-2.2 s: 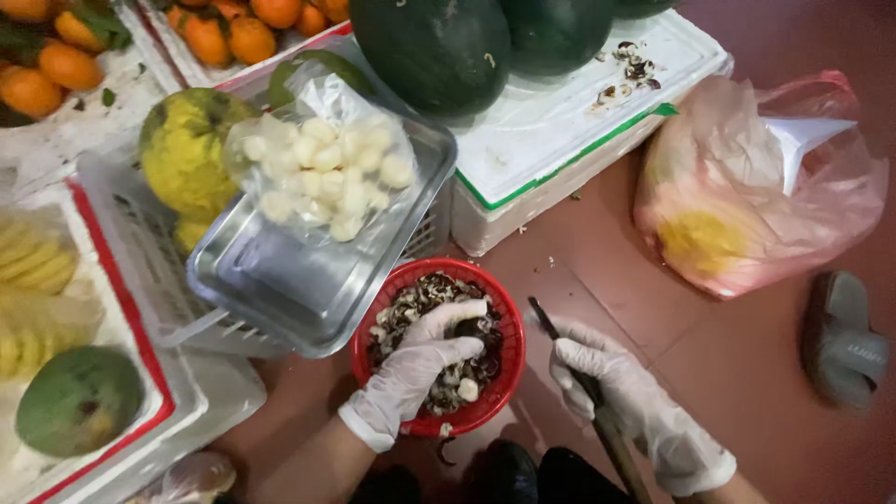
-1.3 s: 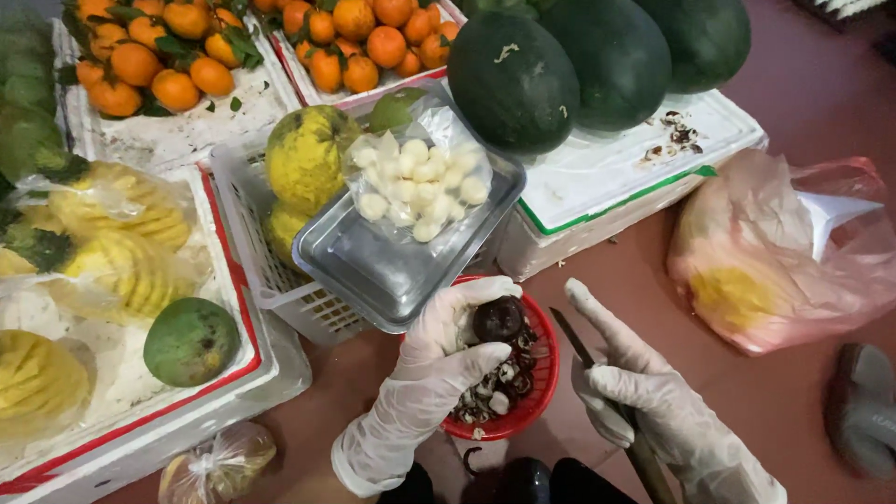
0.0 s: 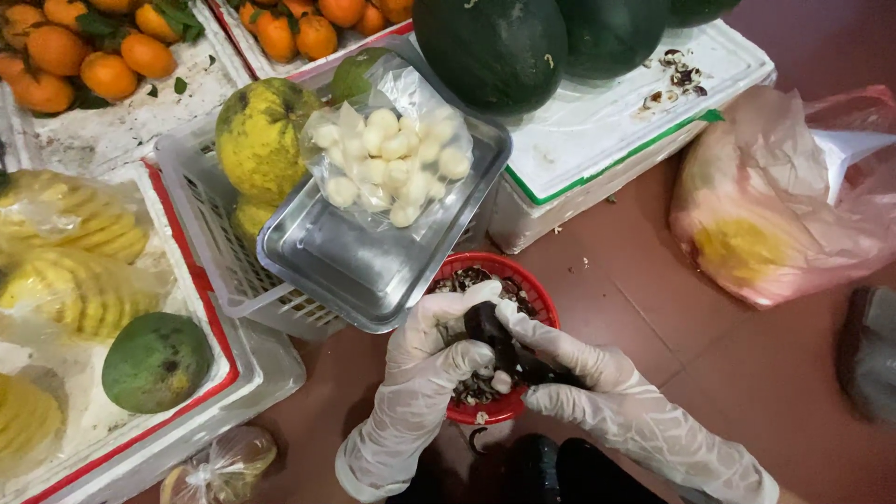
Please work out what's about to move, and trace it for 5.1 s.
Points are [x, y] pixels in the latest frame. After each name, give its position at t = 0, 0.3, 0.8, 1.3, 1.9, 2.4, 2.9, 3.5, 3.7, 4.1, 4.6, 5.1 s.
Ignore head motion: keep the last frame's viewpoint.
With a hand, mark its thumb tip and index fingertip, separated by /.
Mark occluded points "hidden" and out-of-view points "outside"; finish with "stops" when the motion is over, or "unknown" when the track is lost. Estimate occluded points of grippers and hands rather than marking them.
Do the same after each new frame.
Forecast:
dark-bladed knife: [563, 381] [561, 371] [577, 399] [571, 378] [564, 371] [567, 369] [565, 371] [567, 372] [564, 373] [570, 368] [571, 376] [568, 377]
left hand: [488, 347]/[483, 294] [495, 351]/[483, 298] [500, 353]/[487, 295] [480, 325]/[480, 274] [491, 333]/[493, 288] [499, 342]/[482, 284] [497, 334]/[477, 297] [500, 337]/[484, 290] [510, 342]/[498, 314] [503, 357]/[474, 296] [491, 351]/[480, 305] [480, 334]/[490, 298]
right hand: [533, 400]/[508, 320] [530, 390]/[507, 317] [534, 377]/[513, 320] [541, 392]/[532, 288] [535, 391]/[511, 319] [533, 396]/[509, 312] [538, 395]/[512, 314] [535, 398]/[516, 317] [535, 395]/[510, 315] [535, 389]/[513, 295] [540, 402]/[518, 328] [538, 400]/[514, 330]

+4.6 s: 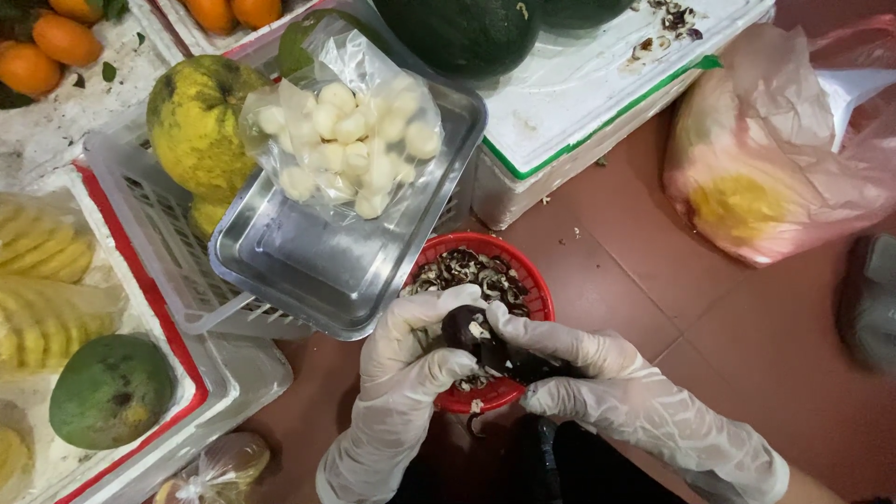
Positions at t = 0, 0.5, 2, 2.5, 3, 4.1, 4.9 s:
dark-bladed knife: [563, 372] [559, 375] [600, 369] [555, 375] [554, 368] [559, 363] [559, 360]
left hand: [470, 359]/[456, 305] [455, 342]/[467, 296] [442, 330]/[480, 288] [448, 323]/[469, 277] [456, 339]/[459, 289] [465, 337]/[479, 276] [463, 335]/[490, 283]
right hand: [530, 405]/[502, 322] [527, 404]/[497, 326] [579, 342]/[532, 288] [517, 400]/[488, 314] [515, 391]/[492, 321] [528, 389]/[502, 318] [529, 389]/[505, 322]

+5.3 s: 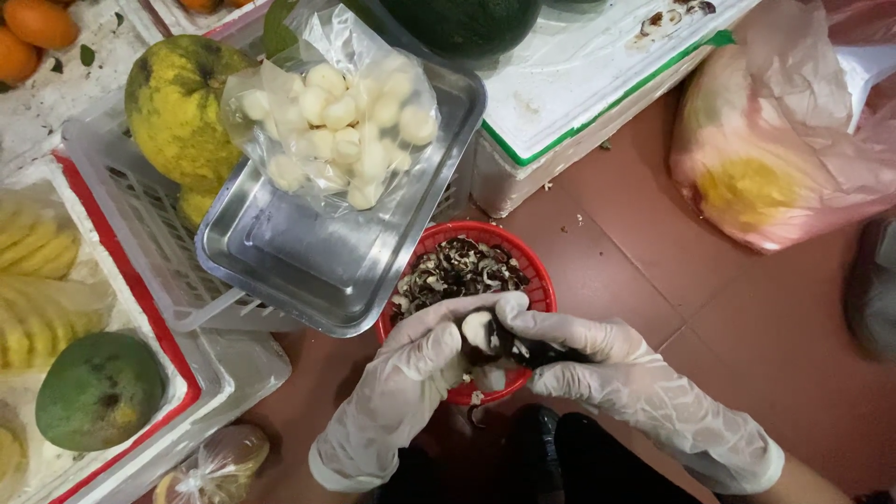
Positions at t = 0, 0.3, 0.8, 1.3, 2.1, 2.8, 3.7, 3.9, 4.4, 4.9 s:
dark-bladed knife: [567, 357] [568, 348] [567, 353] [567, 347] [563, 349] [589, 360] [569, 352] [571, 361] [568, 357] [574, 368]
water chestnut: [480, 333] [483, 309] [483, 314] [480, 302] [483, 319] [469, 313] [483, 321] [484, 328] [483, 321] [482, 338]
left hand: [459, 328]/[510, 292] [486, 338]/[488, 272] [462, 328]/[493, 284] [465, 310]/[481, 265] [466, 315]/[508, 283] [450, 296]/[484, 280] [484, 342]/[504, 278] [474, 357]/[499, 281] [487, 343]/[514, 286] [481, 366]/[515, 301]
right hand: [537, 387]/[511, 320] [529, 368]/[511, 289] [529, 376]/[499, 293] [525, 370]/[510, 282] [530, 381]/[512, 310] [576, 331]/[520, 279] [530, 379]/[512, 312] [537, 386]/[503, 297] [529, 380]/[513, 296] [548, 398]/[511, 313]

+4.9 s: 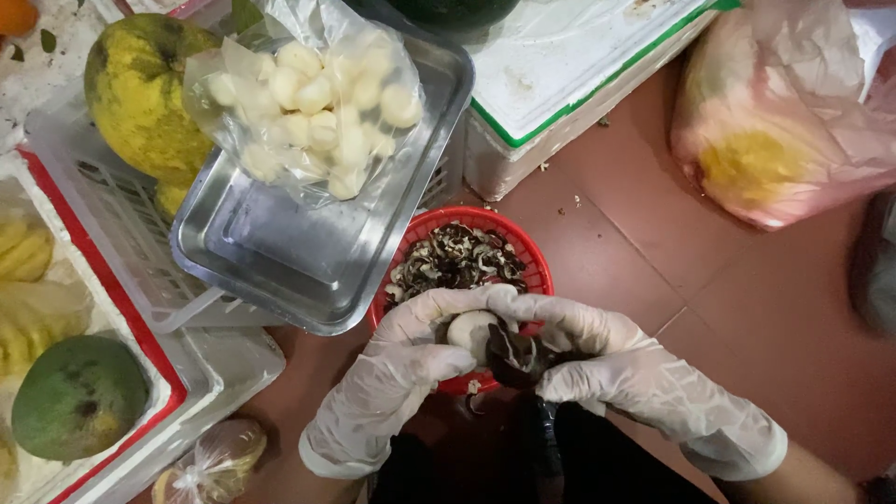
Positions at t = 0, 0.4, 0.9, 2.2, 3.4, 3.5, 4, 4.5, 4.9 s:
dark-bladed knife: [571, 363] [570, 357] [567, 354] [559, 349] [582, 373] [584, 372] [602, 426] [551, 339] [529, 379]
water chestnut: [473, 335] [471, 335] [472, 325] [475, 328] [490, 347] [492, 356] [488, 384] [430, 345] [433, 345]
left hand: [473, 364]/[508, 294] [466, 354]/[509, 279] [458, 316]/[510, 299] [463, 323]/[484, 297] [489, 357]/[498, 312] [498, 364]/[509, 317] [484, 412]/[514, 314] [417, 359]/[442, 284] [422, 357]/[450, 302]
right hand: [544, 395]/[505, 306] [541, 387]/[509, 329] [534, 390]/[513, 315] [526, 382]/[506, 318] [542, 412]/[520, 327] [546, 406]/[525, 338] [565, 405]/[530, 357] [528, 355]/[516, 283] [501, 416]/[468, 325]

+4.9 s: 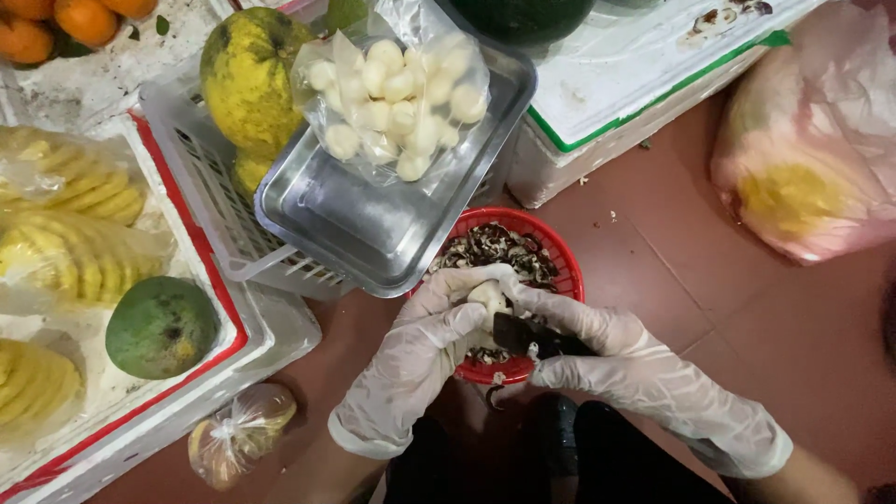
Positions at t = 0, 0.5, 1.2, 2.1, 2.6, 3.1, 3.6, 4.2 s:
dark-bladed knife: [567, 347] [568, 346] [570, 358] [577, 354] [572, 350] [572, 346] [591, 350] [589, 357]
water chestnut: [486, 302] [490, 309] [493, 308] [496, 309] [494, 307] [493, 307] [497, 299] [502, 313]
left hand: [479, 308]/[503, 269] [481, 315]/[501, 276] [482, 314]/[509, 272] [487, 318]/[510, 278] [487, 317]/[504, 277] [493, 308]/[500, 277] [489, 302]/[534, 273] [488, 315]/[519, 284]
right hand: [539, 377]/[513, 295] [539, 376]/[513, 271] [543, 389]/[516, 293] [551, 385]/[520, 298] [540, 381]/[516, 302] [539, 368]/[518, 297] [550, 361]/[523, 280] [558, 355]/[522, 303]

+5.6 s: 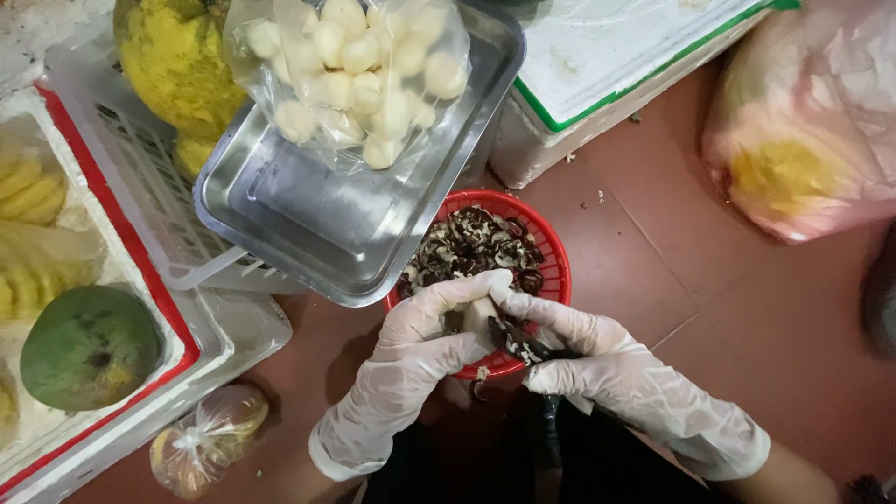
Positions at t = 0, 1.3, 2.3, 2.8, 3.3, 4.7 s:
water chestnut: [479, 319] [484, 323] [483, 314] [483, 304] [482, 309] [492, 307]
right hand: [528, 381]/[503, 301] [524, 372]/[506, 318] [522, 374]/[498, 292] [518, 370]/[499, 277] [523, 367]/[506, 294] [549, 342]/[507, 287]

